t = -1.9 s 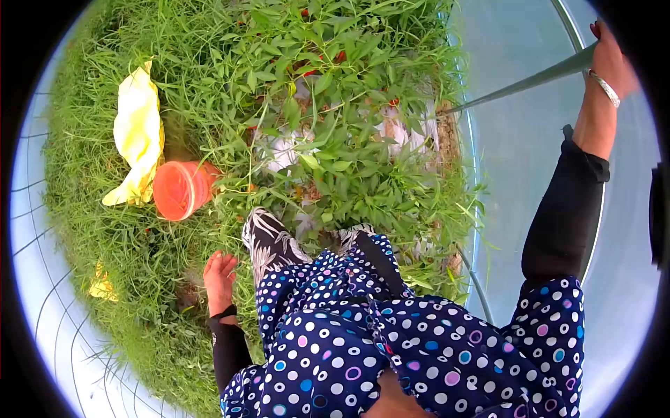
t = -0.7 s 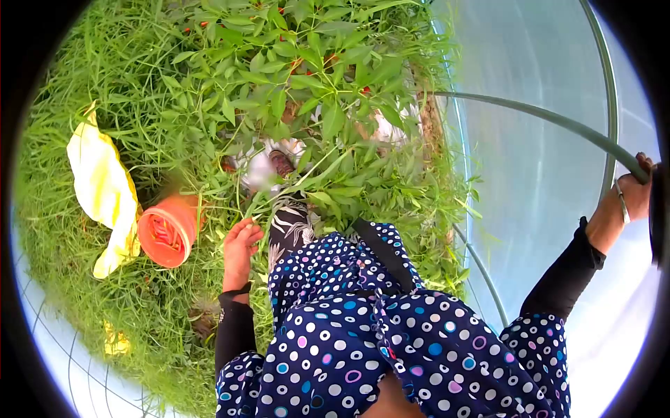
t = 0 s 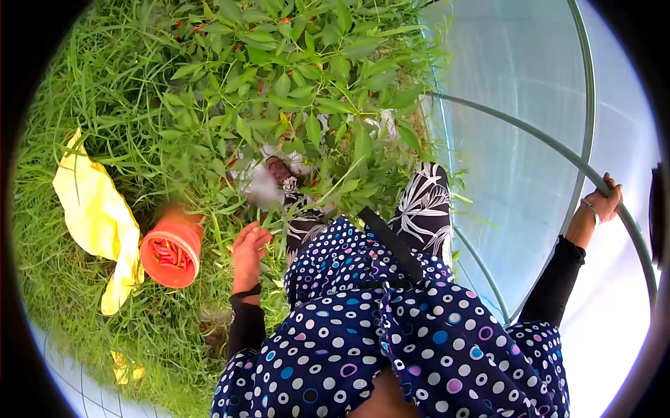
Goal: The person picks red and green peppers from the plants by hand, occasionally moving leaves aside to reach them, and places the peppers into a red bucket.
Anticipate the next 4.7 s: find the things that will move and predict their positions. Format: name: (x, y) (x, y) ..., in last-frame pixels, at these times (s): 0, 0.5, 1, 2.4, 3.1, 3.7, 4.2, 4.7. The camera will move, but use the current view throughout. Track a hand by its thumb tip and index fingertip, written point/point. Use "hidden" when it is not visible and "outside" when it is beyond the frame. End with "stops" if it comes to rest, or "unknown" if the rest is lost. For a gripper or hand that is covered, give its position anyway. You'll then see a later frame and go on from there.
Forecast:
bunch of red chili peppers: hidden hidden hidden (393, 135) (407, 136) (456, 114) (394, 142) (441, 118)
left hand: (255, 230)/(258, 225) (305, 201)/(309, 198) (395, 98)/(384, 89) (377, 158)/(381, 154) (385, 158)/(391, 153) stops
right hand: (617, 187)/(615, 184) (592, 171)/(601, 174) (593, 228)/(599, 212) (437, 95)/(431, 92) (402, 136)/(405, 139) (464, 120)/(458, 118) (389, 149)/(388, 153) (448, 117)/(445, 118)

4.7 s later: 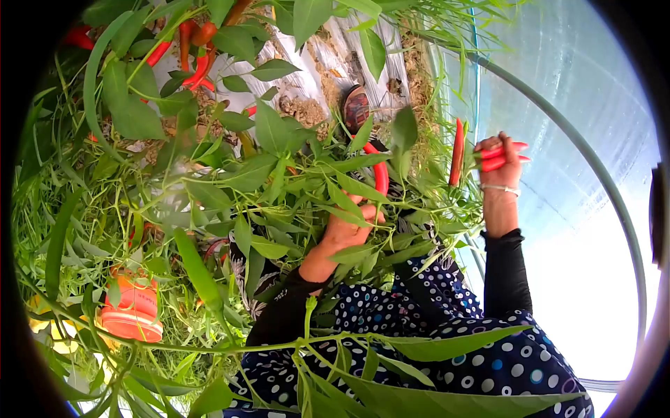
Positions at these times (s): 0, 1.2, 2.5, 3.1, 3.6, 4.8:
bunch of red chili peppers: (500, 157) (468, 97) (281, 263) (269, 229) (269, 260) hidden
left hand: (368, 218)/(378, 219) (381, 214)/(383, 192) (299, 218)/(314, 196) (273, 218)/(278, 201) (274, 232)/(277, 213) (253, 230)/(254, 203)
right hand: (505, 138)/(499, 136) (456, 127)/(448, 114) (105, 172)/(90, 108) (227, 189)/(238, 135) (284, 235)/(263, 194) (164, 358)/(111, 334)

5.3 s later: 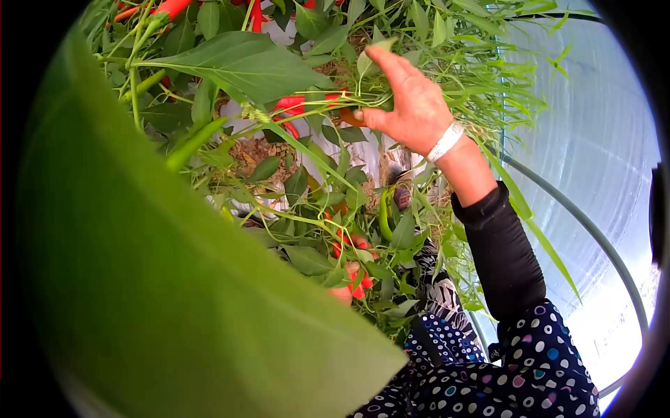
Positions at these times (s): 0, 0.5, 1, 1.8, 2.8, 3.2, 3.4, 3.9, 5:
bunch of red chili peppers: (359, 284) (356, 267) (350, 268) (355, 268) (348, 260) (345, 240) (344, 241) (360, 223) (346, 236)
bunch of red and orange chili peppers: (298, 107) (298, 107) (298, 107) (298, 107) (457, 155) (469, 148) (468, 138) (423, 205) (380, 92)
left hand: (357, 266)/(355, 242) (347, 231)/(348, 210) (332, 224)/(349, 211) (329, 248)/(346, 210) (325, 256)/(349, 227) (332, 260)/(355, 230) (339, 244)/(358, 231) (351, 239)/(377, 225) (335, 248)/(353, 262)
right hand: (375, 92)/(375, 59) (371, 239)/(367, 219) (377, 246)/(370, 231) (383, 253)/(383, 240) (434, 175)/(423, 170) (461, 183)/(450, 187) (473, 184)/(461, 191) (395, 247)/(403, 247) (373, 120)/(370, 104)

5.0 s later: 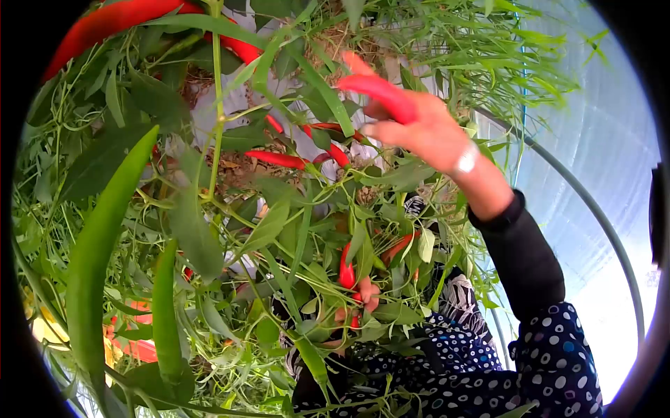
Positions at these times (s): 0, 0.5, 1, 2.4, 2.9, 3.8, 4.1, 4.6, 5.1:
bunch of red chili peppers: (349, 274) (348, 276) (349, 276) (345, 273) (355, 265) (353, 285) (352, 282) (345, 281) (327, 329)
bunch of red and orange chili peppers: (382, 96) (319, 153) (406, 117) (347, 122) (438, 149) (305, 153) (291, 169) (386, 153) (374, 326)
left hand: (337, 294)/(358, 301) (353, 300)/(363, 292) (345, 298)/(361, 294) (322, 322)/(359, 283) (348, 293)/(370, 281) (348, 292)/(369, 292) (336, 284)/(358, 280) (337, 303)/(350, 265) (320, 337)/(331, 314)
right hand: (373, 134)/(367, 103) (332, 176)/(343, 160) (392, 129)/(384, 119) (332, 138)/(320, 137) (427, 189)/(399, 165) (323, 176)/(307, 166) (313, 189)/(305, 188) (411, 181)/(400, 172) (402, 284)/(378, 279)

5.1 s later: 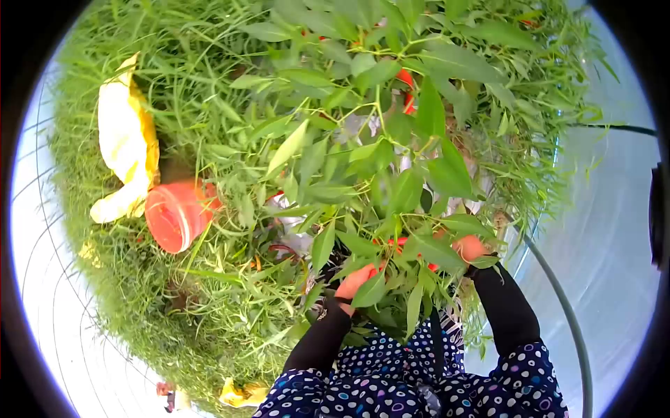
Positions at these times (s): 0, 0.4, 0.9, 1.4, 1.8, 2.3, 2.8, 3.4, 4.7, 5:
bunch of red chili peppers: (377, 270) (352, 293) (350, 323) (386, 364) (312, 353) (149, 280) hidden hidden hidden hidden
bunch of red and orange chili peppers: (424, 251) (420, 278) (434, 289) (428, 343) (312, 344) (127, 266) hidden hidden hidden hidden
bunch of red chili peppers: hidden hidden hidden hidden hidden hidden hidden hidden (226, 195) (227, 102)
left hand: (373, 269)/(383, 264) (352, 280)/(353, 268) (351, 313)/(356, 302) (402, 371)/(412, 348) (312, 358)/(316, 332) (135, 289)/(142, 271) (224, 246)/(235, 235) (267, 217)/(276, 213) (260, 222)/(269, 212) (262, 216)/(275, 203)
right hand: (447, 231)/(436, 230) (428, 271)/(424, 264) (435, 295)/(427, 285) (416, 362)/(418, 341) (317, 366)/(315, 340) (132, 271)/(137, 255) (234, 159)/(242, 153) (296, 217)/(284, 206) (230, 201)/(235, 200) (231, 115)/(238, 107)

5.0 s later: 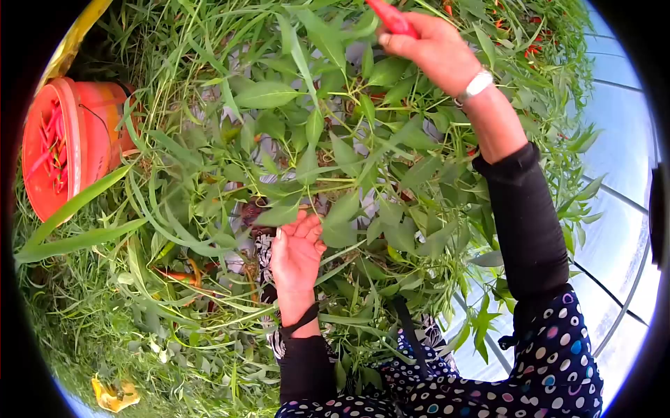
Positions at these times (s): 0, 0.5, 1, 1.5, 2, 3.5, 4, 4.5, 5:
bunch of red chili peppers: (393, 19) (379, 211) (529, 103) (507, 141) (542, 174) (535, 207) (540, 251) (542, 179) (527, 249)
left hand: (276, 234)/(300, 214) (354, 227)/(338, 202) (367, 245)/(360, 241) (363, 247)/(357, 242) (368, 244)/(364, 237) (361, 239)/(355, 238) (356, 234)/(350, 232) (358, 233)/(347, 231) (325, 254)/(314, 242)
right hand: (381, 42)/(388, 40) (390, 224)/(388, 215) (517, 112)/(519, 108) (510, 154)/(509, 136) (535, 188)/(536, 158) (542, 221)/(530, 208) (530, 254)/(533, 249) (538, 177)/(544, 151) (526, 245)/(524, 224)

